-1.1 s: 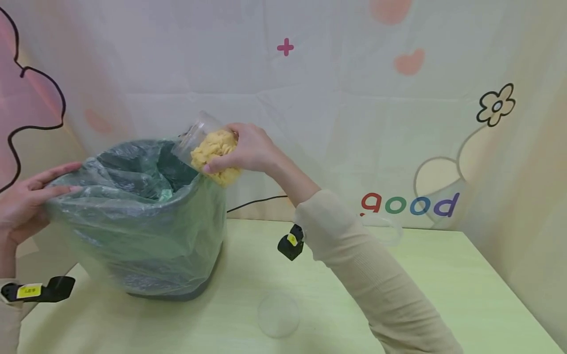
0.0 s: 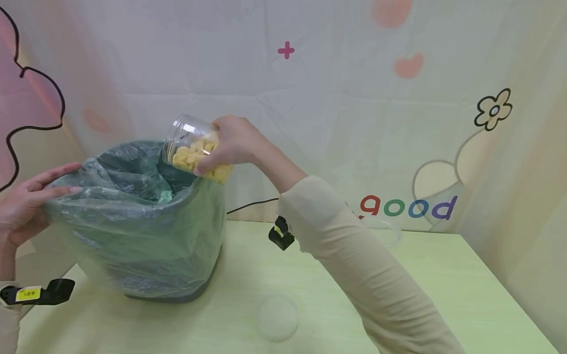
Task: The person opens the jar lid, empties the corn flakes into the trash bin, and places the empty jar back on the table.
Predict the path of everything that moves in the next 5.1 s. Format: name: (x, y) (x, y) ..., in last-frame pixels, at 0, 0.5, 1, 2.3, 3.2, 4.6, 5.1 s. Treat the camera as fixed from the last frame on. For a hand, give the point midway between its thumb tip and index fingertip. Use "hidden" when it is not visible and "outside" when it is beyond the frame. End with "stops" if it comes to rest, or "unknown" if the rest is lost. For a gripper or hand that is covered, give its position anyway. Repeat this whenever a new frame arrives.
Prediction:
short clear plastic jar: (198, 148) (195, 148) (190, 148) (178, 152) (172, 154) (163, 161) (158, 163)
right hand: (214, 161) (211, 159) (207, 155) (206, 162) (201, 164) (197, 163) (196, 165)

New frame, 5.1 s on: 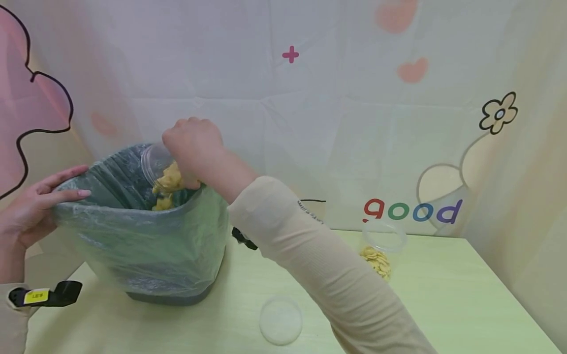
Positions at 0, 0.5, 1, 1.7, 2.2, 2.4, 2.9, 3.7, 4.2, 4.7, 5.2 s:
short clear plastic jar: (164, 165) (165, 165) (165, 165) (165, 167) (161, 174) (163, 178) (159, 169) (161, 162) (160, 149) (164, 166) (158, 177)
right hand: (201, 167) (200, 165) (200, 165) (193, 165) (184, 165) (182, 165) (188, 159) (184, 147) (188, 132) (184, 145) (181, 153)

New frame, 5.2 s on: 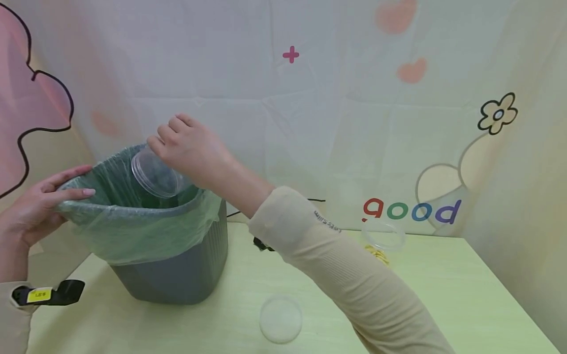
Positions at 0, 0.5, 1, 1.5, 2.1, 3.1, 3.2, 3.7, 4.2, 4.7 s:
short clear plastic jar: (161, 169) (172, 155) (179, 159) (203, 165) (267, 215) (320, 281) (322, 288) (326, 307) (323, 311) (321, 310)
right hand: (183, 147) (194, 155) (195, 162) (222, 173) (277, 218) (323, 280) (325, 285) (331, 298) (327, 303) (325, 304)

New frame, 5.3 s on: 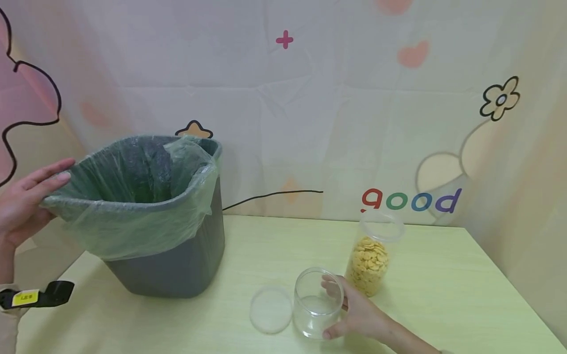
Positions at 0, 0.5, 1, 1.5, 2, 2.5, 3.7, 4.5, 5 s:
clear plastic jar lid: (382, 225) (382, 225) (382, 225) (382, 225) (382, 225) (382, 225) (382, 225) (375, 220) (367, 206)
left hand: (91, 170) (84, 161) (71, 155) (135, 167) (241, 187) (320, 217) (368, 224) (373, 217) (370, 207)
right hand: (323, 295) (340, 288) (355, 281) (383, 269) (395, 252) (386, 251) (365, 249) (360, 251) (366, 241)

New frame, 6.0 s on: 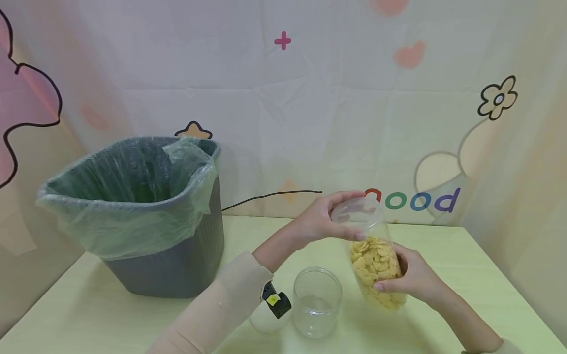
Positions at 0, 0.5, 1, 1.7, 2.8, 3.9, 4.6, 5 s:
tall clear jar of corn flakes: (373, 258) (373, 256) (373, 256) (373, 255) (375, 246) (371, 256) stops
right hand: (370, 258) (367, 256) (368, 256) (368, 253) (368, 246) (366, 254) (369, 251) (368, 256)

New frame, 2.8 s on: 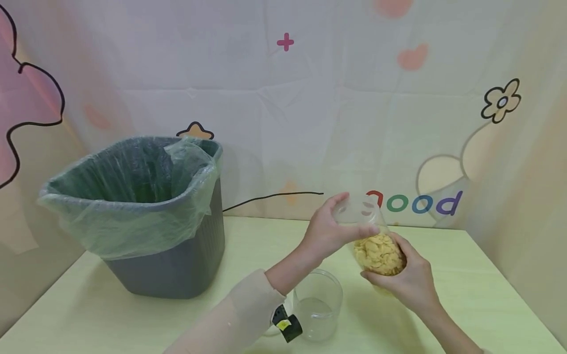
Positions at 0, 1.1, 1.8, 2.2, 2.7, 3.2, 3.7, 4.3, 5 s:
tall clear jar of corn flakes: (377, 249) (373, 259) stops

